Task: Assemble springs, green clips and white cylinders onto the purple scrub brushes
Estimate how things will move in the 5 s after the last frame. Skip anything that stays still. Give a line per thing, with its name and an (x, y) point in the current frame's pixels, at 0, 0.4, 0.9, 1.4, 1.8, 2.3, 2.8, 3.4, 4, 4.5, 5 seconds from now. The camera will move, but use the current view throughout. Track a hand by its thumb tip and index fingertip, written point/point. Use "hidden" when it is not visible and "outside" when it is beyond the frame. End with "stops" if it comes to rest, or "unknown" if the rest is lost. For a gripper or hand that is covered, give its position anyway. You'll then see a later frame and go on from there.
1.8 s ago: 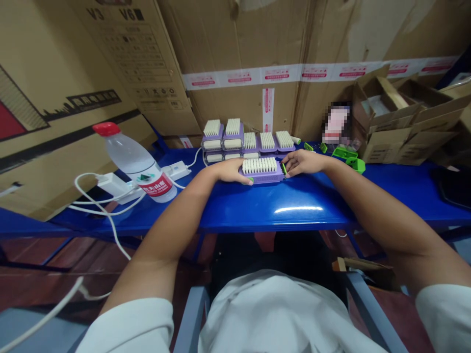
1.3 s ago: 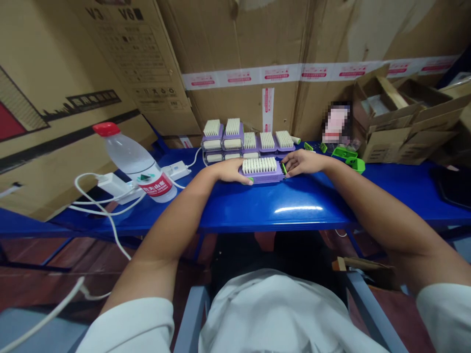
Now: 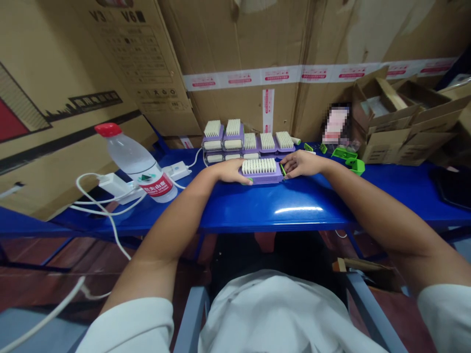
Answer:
right hand: (284, 180)/(277, 168) (283, 179)/(278, 168) (283, 179)/(277, 167) (282, 171)/(283, 162) (281, 163)/(289, 160) (280, 163)/(287, 160) (280, 163)/(286, 160) (280, 163)/(286, 161) (281, 164)/(285, 161) (281, 164)/(283, 161) (279, 164)/(280, 162)

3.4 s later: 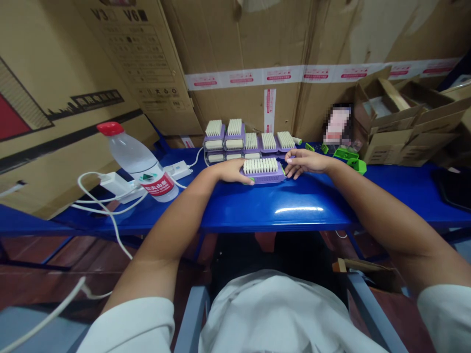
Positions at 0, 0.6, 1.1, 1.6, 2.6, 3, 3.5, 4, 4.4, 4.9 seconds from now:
right hand: (281, 163)/(287, 161) (282, 164)/(286, 161) (282, 164)/(284, 161) (280, 164)/(281, 162) (284, 148)/(273, 160) (284, 146)/(274, 159) (294, 140)/(299, 140) (304, 152)/(303, 144) (303, 157)/(301, 147) (299, 157)/(299, 151)

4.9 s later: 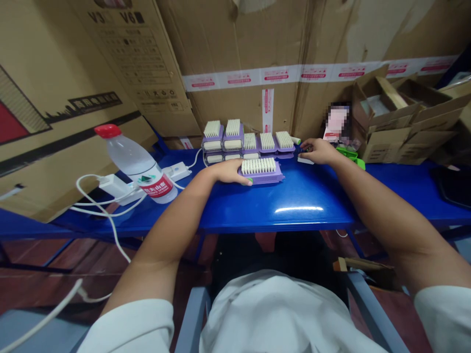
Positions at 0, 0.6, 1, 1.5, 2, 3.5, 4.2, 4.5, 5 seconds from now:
white cylinder with green ends: (306, 160) (306, 165) (305, 166) (305, 165) (299, 165) (291, 162) (288, 165) stops
left hand: (250, 186)/(256, 166) (250, 186)/(256, 167) (250, 186)/(255, 167) (250, 186)/(256, 167) (251, 184)/(255, 164) (252, 175)/(256, 156) (253, 166)/(254, 159) stops
right hand: (298, 157)/(298, 150) (297, 162)/(295, 157) (298, 161)/(295, 159) (299, 160)/(296, 162) (294, 161)/(292, 161) (293, 164)/(288, 150) (290, 168)/(284, 153) stops

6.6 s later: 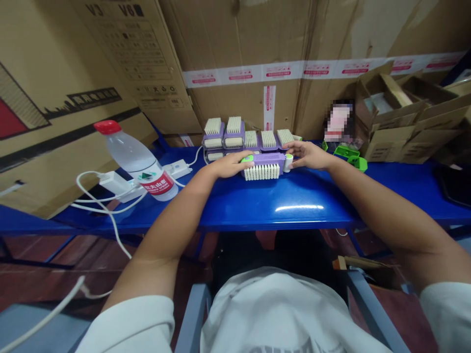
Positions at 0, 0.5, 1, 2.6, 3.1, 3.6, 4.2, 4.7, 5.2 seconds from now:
white cylinder with green ends: (288, 163) (291, 164) (293, 163) (358, 185) (349, 178) (323, 161) (310, 167) (289, 170) (305, 173)
left hand: (254, 164)/(255, 156) (254, 164)/(255, 156) (254, 164)/(255, 155) (254, 164)/(255, 155) (254, 163)/(256, 156) (254, 160)/(239, 173) (249, 184)/(256, 169) (249, 185)/(252, 170) (247, 182)/(252, 161)
right hand: (287, 170)/(280, 151) (292, 171)/(282, 152) (295, 166)/(289, 159) (341, 169)/(337, 163) (346, 186)/(340, 181) (312, 162)/(316, 160) (301, 158)/(307, 158) (293, 162)/(296, 160) (305, 182)/(296, 171)

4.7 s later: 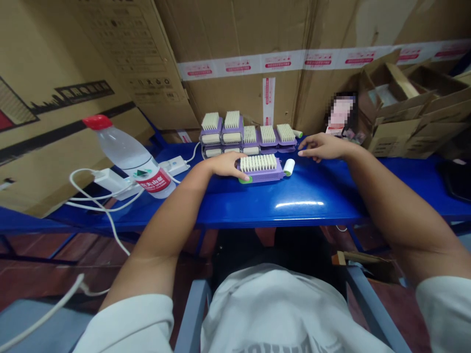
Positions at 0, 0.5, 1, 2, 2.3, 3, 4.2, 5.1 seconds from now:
white cylinder with green ends: (289, 167) (306, 169) (286, 171) (301, 164) (285, 164) (285, 164) (304, 165) (281, 168)
left hand: (248, 182)/(251, 167) (246, 179)/(251, 157) (247, 181)/(252, 153) (243, 182)/(250, 162) (244, 178)/(248, 157) (245, 175)/(247, 155) (236, 186)/(244, 167) (241, 187)/(250, 166)
right hand: (293, 158)/(296, 155) (305, 179)/(297, 168) (292, 179)/(281, 163) (308, 169)/(299, 151) (309, 168)/(299, 152) (295, 173)/(286, 158) (308, 173)/(300, 163) (302, 168)/(293, 154)

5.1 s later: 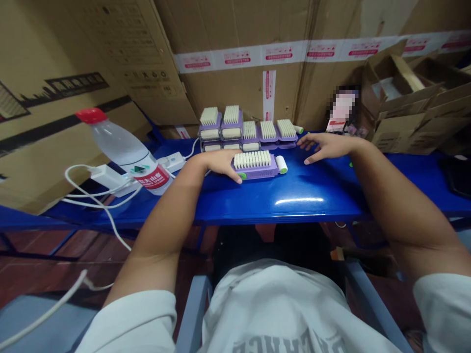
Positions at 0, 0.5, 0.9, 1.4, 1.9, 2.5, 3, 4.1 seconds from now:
white cylinder with green ends: (281, 165) (281, 165) (284, 163) (288, 161) (288, 160) (291, 156) (294, 156) (290, 162)
left hand: (241, 184)/(249, 162) (243, 182)/(249, 161) (245, 180)/(250, 159) (245, 180)/(250, 160) (245, 177)/(249, 155) (248, 176)/(251, 151) (247, 172)/(248, 148) (249, 176)/(250, 155)
right hand: (303, 164)/(294, 150) (292, 170)/(283, 155) (286, 174)/(281, 160) (289, 172)/(287, 159) (289, 170)/(286, 156) (294, 167)/(283, 151) (294, 170)/(286, 155) (293, 171)/(286, 165)

